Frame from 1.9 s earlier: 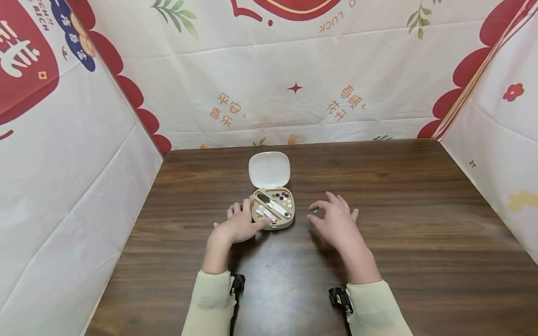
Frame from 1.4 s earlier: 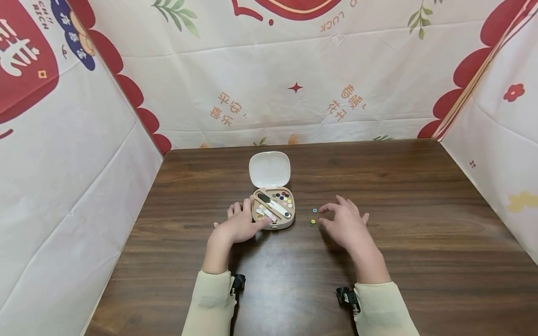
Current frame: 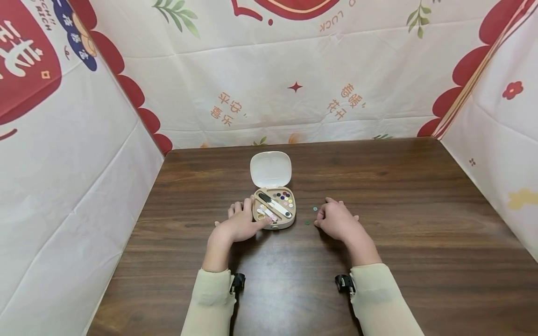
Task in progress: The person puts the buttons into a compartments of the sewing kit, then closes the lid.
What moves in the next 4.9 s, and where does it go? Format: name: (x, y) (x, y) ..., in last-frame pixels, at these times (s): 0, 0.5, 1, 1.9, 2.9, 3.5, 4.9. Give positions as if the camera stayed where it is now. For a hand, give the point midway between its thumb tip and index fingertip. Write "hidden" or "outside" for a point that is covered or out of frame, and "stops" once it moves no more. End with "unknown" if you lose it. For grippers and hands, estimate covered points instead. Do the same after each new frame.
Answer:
small yellow button: (316, 222) hidden hidden (311, 193) hidden hidden hidden
right hand: (328, 223) (329, 221) (328, 221) (321, 192) (294, 194) (290, 196) (307, 192)

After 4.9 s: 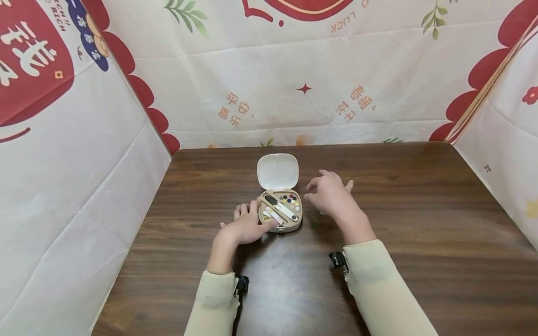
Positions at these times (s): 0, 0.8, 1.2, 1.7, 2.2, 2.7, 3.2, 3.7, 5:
small light blue button: hidden hidden hidden hidden hidden (324, 207) (327, 192) (310, 187) hidden
right hand: (314, 195) (334, 212) (337, 211) (336, 211) (337, 210) (338, 208) (338, 194) (321, 189) (289, 196)

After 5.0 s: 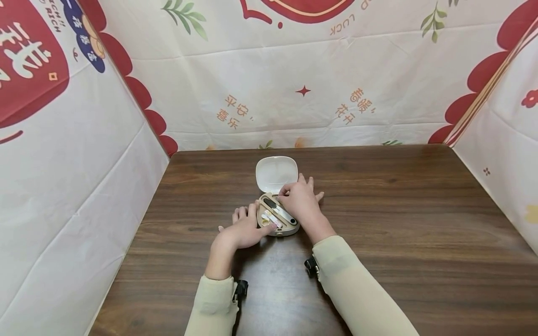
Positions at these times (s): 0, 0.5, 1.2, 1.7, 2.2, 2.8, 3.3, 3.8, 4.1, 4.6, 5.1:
small dark green button: (313, 229) (313, 229) (313, 229) (313, 229) (313, 229) (313, 228) (312, 229) (311, 222) (307, 215) (292, 207) hidden
right hand: (288, 198) (294, 193) (308, 196) (313, 218) (323, 233) (323, 231) (326, 233) (323, 224) (320, 217) (303, 206) (300, 206)

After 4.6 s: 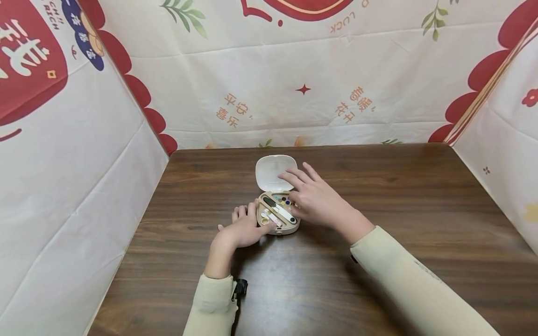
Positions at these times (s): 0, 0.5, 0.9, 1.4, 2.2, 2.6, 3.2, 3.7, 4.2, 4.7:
white sewing kit case with hinged lid: (278, 203) (278, 203) (278, 203) (278, 203) (278, 203) (291, 206) (297, 206) (298, 207) (299, 211) hidden
right hand: (302, 205) (299, 205) (299, 202) (301, 189) (302, 170) (311, 169) (316, 170) (321, 175) (324, 189) unknown

